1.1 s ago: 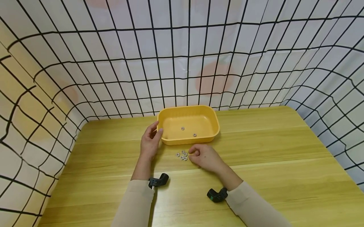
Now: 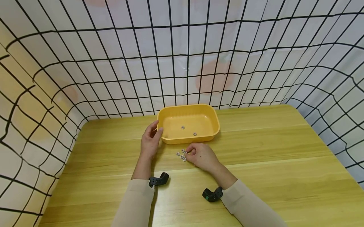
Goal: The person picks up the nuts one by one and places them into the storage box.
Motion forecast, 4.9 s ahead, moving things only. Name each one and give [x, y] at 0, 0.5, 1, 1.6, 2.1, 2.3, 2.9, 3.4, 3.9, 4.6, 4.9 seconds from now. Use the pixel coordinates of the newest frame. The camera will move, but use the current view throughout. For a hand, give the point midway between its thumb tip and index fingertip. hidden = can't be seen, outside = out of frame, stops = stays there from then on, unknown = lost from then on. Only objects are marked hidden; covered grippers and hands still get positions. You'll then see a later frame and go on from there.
small silver hex nut: [186, 153] [185, 153] [185, 153] [189, 151] [195, 145] [196, 141] [194, 133] [193, 127] [191, 126] [180, 133] [180, 133]
right hand: [188, 155] [188, 155] [188, 155] [191, 153] [197, 147] [199, 143] [198, 134] [196, 128] [194, 127] stops

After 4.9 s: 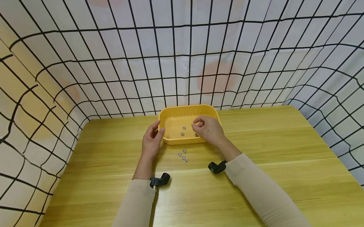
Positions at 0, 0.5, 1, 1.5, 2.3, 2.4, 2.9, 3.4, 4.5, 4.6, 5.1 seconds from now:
small silver hex nut: [186, 160] [186, 160] [186, 160] [186, 160] [186, 160] [185, 161] [184, 161] [185, 162] [193, 148] [194, 146] [197, 135]
right hand: [195, 125] [193, 126] [188, 138] [188, 157] [188, 162] [188, 162] [186, 163] [187, 164] [196, 150] [197, 148] [199, 137]

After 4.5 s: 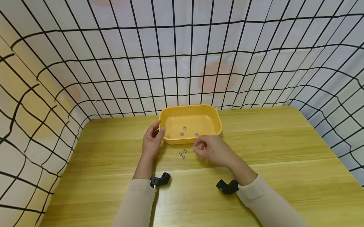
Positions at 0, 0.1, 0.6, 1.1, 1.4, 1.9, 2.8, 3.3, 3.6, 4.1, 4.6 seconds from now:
small silver hex nut: [194, 148] [194, 146] [198, 135] [198, 128] [196, 126] [194, 124] hidden hidden hidden hidden hidden
right hand: [197, 150] [197, 148] [200, 136] [200, 129] [198, 127] [196, 125] [195, 125] [190, 137] [191, 149] [195, 153] [192, 152]

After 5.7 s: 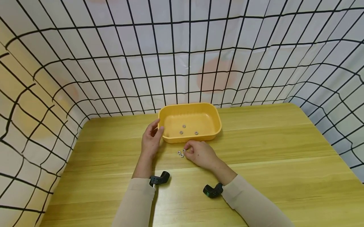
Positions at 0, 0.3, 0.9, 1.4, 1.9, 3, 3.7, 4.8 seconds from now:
small silver hex nut: [184, 150] [184, 150] [184, 152] [188, 150] [191, 147] [195, 137] [194, 129] [193, 121]
right hand: [186, 152] [186, 152] [186, 153] [189, 151] [193, 149] [197, 139] [197, 131] [195, 123]

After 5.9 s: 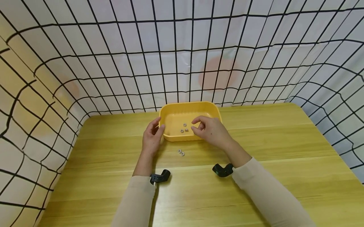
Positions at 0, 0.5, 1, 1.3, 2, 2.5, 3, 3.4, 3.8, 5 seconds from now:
small silver hex nut: [183, 154] [183, 154] [183, 154] [183, 154] [183, 154] [183, 154] [182, 154] [182, 153] [183, 152] [194, 147]
right hand: [194, 127] [191, 139] [190, 149] [190, 155] [189, 156] [185, 155] [184, 156] [185, 155] [186, 155] [196, 149]

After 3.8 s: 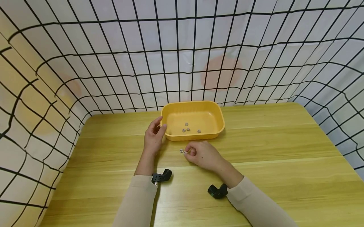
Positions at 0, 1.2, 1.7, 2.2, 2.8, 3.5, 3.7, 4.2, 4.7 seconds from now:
small silver hex nut: [185, 152] [196, 146] [201, 140] [204, 136] [203, 130] [200, 124] [199, 122] [197, 122] [187, 127]
right hand: [187, 154] [198, 148] [203, 143] [206, 138] [206, 132] [203, 125] [201, 124] stops

